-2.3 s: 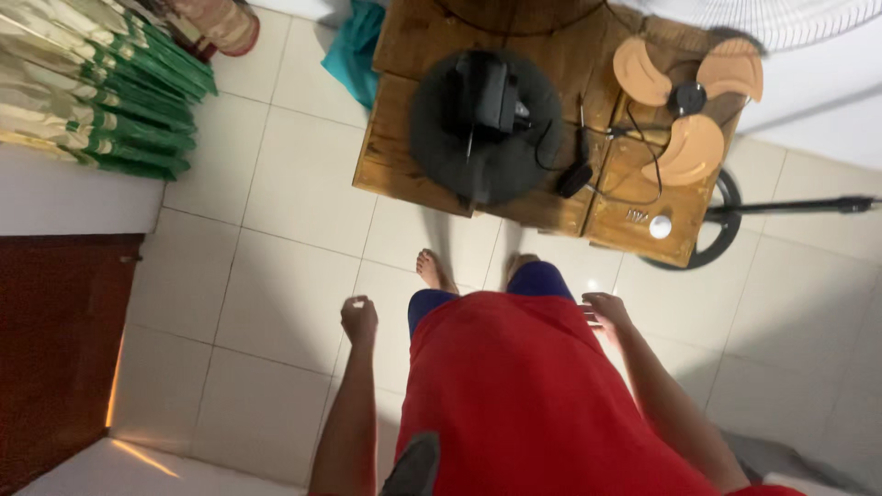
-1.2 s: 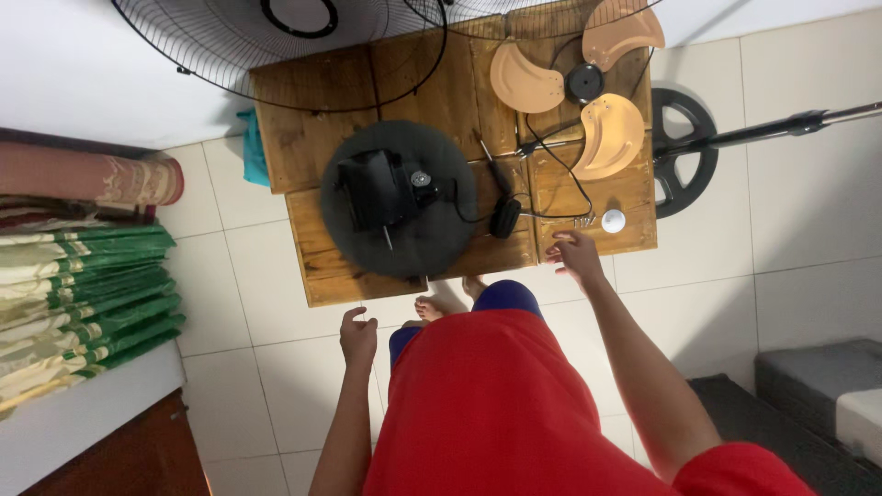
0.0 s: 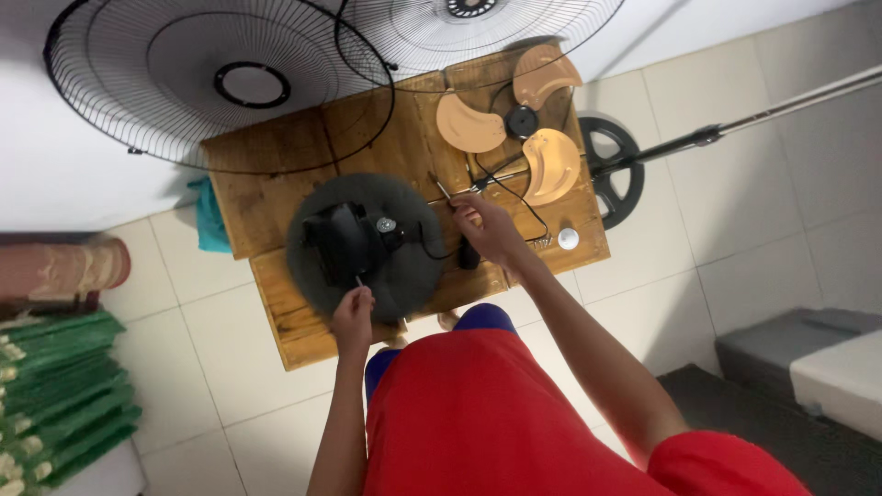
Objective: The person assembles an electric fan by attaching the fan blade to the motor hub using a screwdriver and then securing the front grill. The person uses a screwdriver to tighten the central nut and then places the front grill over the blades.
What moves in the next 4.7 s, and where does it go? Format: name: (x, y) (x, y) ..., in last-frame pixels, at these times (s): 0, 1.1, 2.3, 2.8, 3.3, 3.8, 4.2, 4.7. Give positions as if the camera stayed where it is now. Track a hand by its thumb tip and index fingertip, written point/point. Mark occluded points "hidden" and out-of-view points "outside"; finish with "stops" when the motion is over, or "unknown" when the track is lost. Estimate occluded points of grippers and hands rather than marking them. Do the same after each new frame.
left hand: (366, 291)/(367, 289) (322, 277)/(324, 274) (358, 356)/(352, 349) (323, 372)/(321, 364) (285, 382)/(283, 375) (273, 360)/(273, 351) (276, 363)/(277, 355) (281, 331)/(285, 325)
right hand: (457, 215)/(454, 201) (427, 298)/(429, 277) (408, 211)/(419, 164) (346, 41)/(343, 4) (354, 5)/outside (332, 30)/(332, 9) (325, 44)/(330, 3) (431, 274)/(442, 248)

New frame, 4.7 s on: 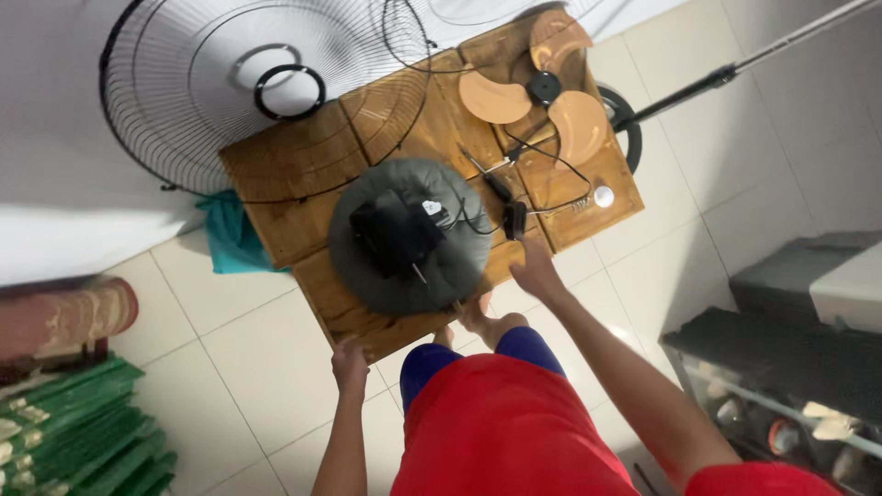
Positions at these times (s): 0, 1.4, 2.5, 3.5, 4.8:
orange three-blade fan propeller: (543, 88) (543, 88) (559, 84) (559, 81) (571, 110)
left hand: (360, 346)/(360, 340) (561, 302)/(552, 291) (578, 318)/(568, 312) (565, 334)/(556, 326) (506, 273)/(499, 263)
right hand: (515, 264)/(520, 236) (607, 159)/(612, 148) (607, 136)/(594, 140) (604, 140)/(594, 140) (729, 222)/(717, 217)

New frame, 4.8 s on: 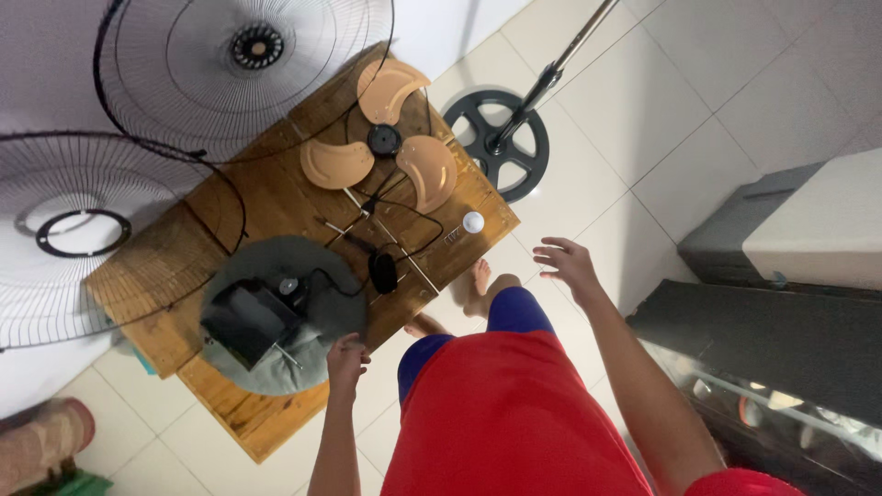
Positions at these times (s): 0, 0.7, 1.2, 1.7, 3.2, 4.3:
wire front fan grill with centre badge: (256, 47) (256, 47) (256, 47) (256, 47) (298, 97) (300, 111)
left hand: (362, 349)/(359, 336) (601, 210)/(588, 190) (546, 219)/(498, 226) (465, 320)/(443, 331) (575, 283)/(559, 298) (548, 252)/(537, 251)
right hand: (547, 249)/(543, 241) (610, 125)/(576, 128) (610, 59)/(591, 64) (467, 43)/outside (426, 14)/(405, 0) (389, 43)/(379, 15)

